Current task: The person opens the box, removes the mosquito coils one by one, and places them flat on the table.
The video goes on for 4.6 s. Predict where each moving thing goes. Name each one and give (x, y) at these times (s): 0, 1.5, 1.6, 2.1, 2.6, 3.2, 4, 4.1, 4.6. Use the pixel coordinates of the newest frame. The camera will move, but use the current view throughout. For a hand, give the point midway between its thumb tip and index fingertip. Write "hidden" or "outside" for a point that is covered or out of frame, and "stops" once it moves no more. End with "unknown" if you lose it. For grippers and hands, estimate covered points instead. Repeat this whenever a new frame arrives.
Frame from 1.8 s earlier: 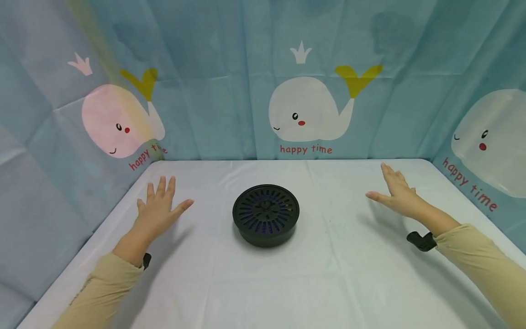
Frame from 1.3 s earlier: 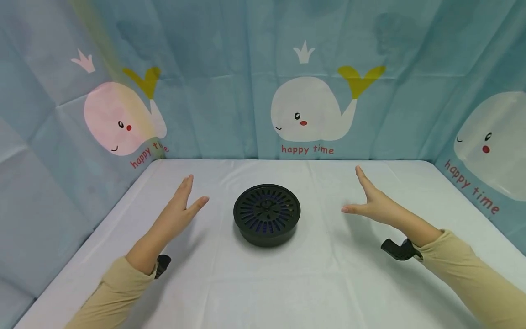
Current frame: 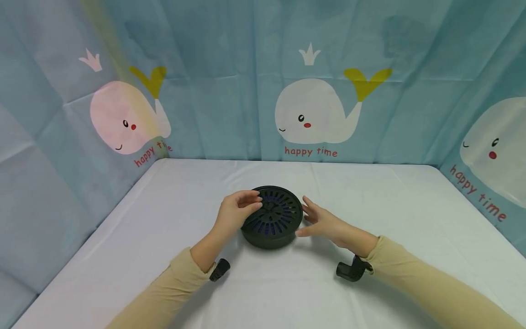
black slotted round lid: (270, 210) (271, 210) (270, 210) (271, 209) (271, 209) (271, 210) (270, 209) (270, 209) (260, 199)
left hand: (254, 200) (262, 200) (262, 200) (262, 199) (262, 199) (262, 199) (263, 200) (263, 199) (249, 186)

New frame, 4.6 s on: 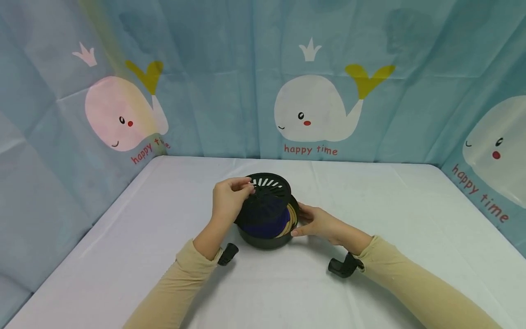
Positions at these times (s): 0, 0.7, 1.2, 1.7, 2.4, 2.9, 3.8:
black slotted round lid: (258, 198) (225, 196) (214, 197) (204, 203) (192, 214) (187, 218) (185, 220)
left hand: (247, 185) (210, 182) (199, 184) (190, 189) (178, 202) (174, 209) (204, 201)

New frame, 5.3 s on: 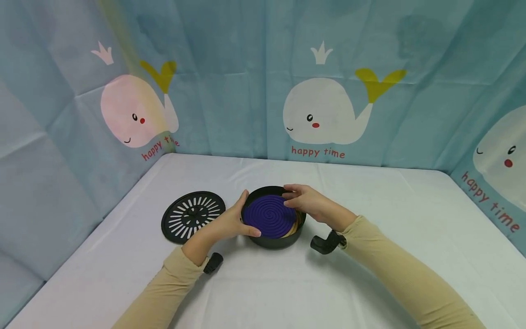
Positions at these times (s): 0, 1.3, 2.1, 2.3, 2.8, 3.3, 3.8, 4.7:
purple mosquito coil: (270, 215) (271, 212) (285, 209) (293, 206) (313, 199) (332, 193) (349, 190) (346, 189)
right hand: (279, 196) (273, 205) (294, 202) (301, 199) (320, 186) (340, 178) (360, 176) (354, 175)

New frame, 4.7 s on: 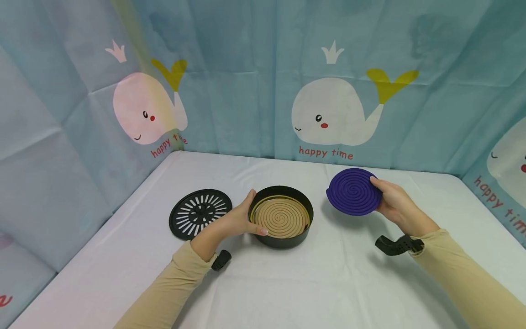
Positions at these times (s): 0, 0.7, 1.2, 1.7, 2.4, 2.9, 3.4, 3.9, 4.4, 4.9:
purple mosquito coil: (354, 191) (346, 194) (341, 196) (338, 200) (343, 204) stops
right hand: (363, 177) (354, 181) (348, 186) (353, 187) (371, 189) (375, 190) (369, 184) (350, 180) (329, 180) (309, 181)

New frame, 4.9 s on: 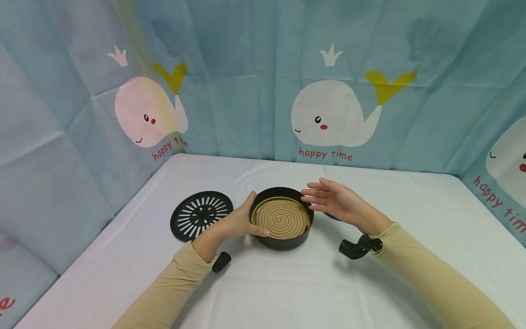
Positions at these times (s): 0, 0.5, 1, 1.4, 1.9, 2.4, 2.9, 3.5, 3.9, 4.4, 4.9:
tan mosquito coil: (281, 219) (281, 219) (281, 219) (281, 219) (281, 219) (281, 216) (283, 215) (286, 210) (295, 203) (314, 199) (329, 199)
right hand: (309, 182) (292, 179) (279, 182) (274, 187) (273, 188) (273, 185) (280, 197) (290, 191) (304, 186) (325, 184) (341, 185)

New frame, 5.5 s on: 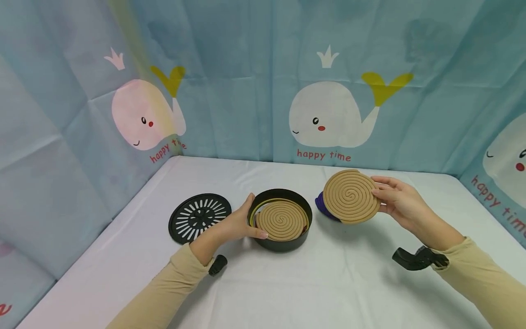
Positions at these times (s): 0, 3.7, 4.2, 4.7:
tan mosquito coil: (351, 196) (396, 217) stops

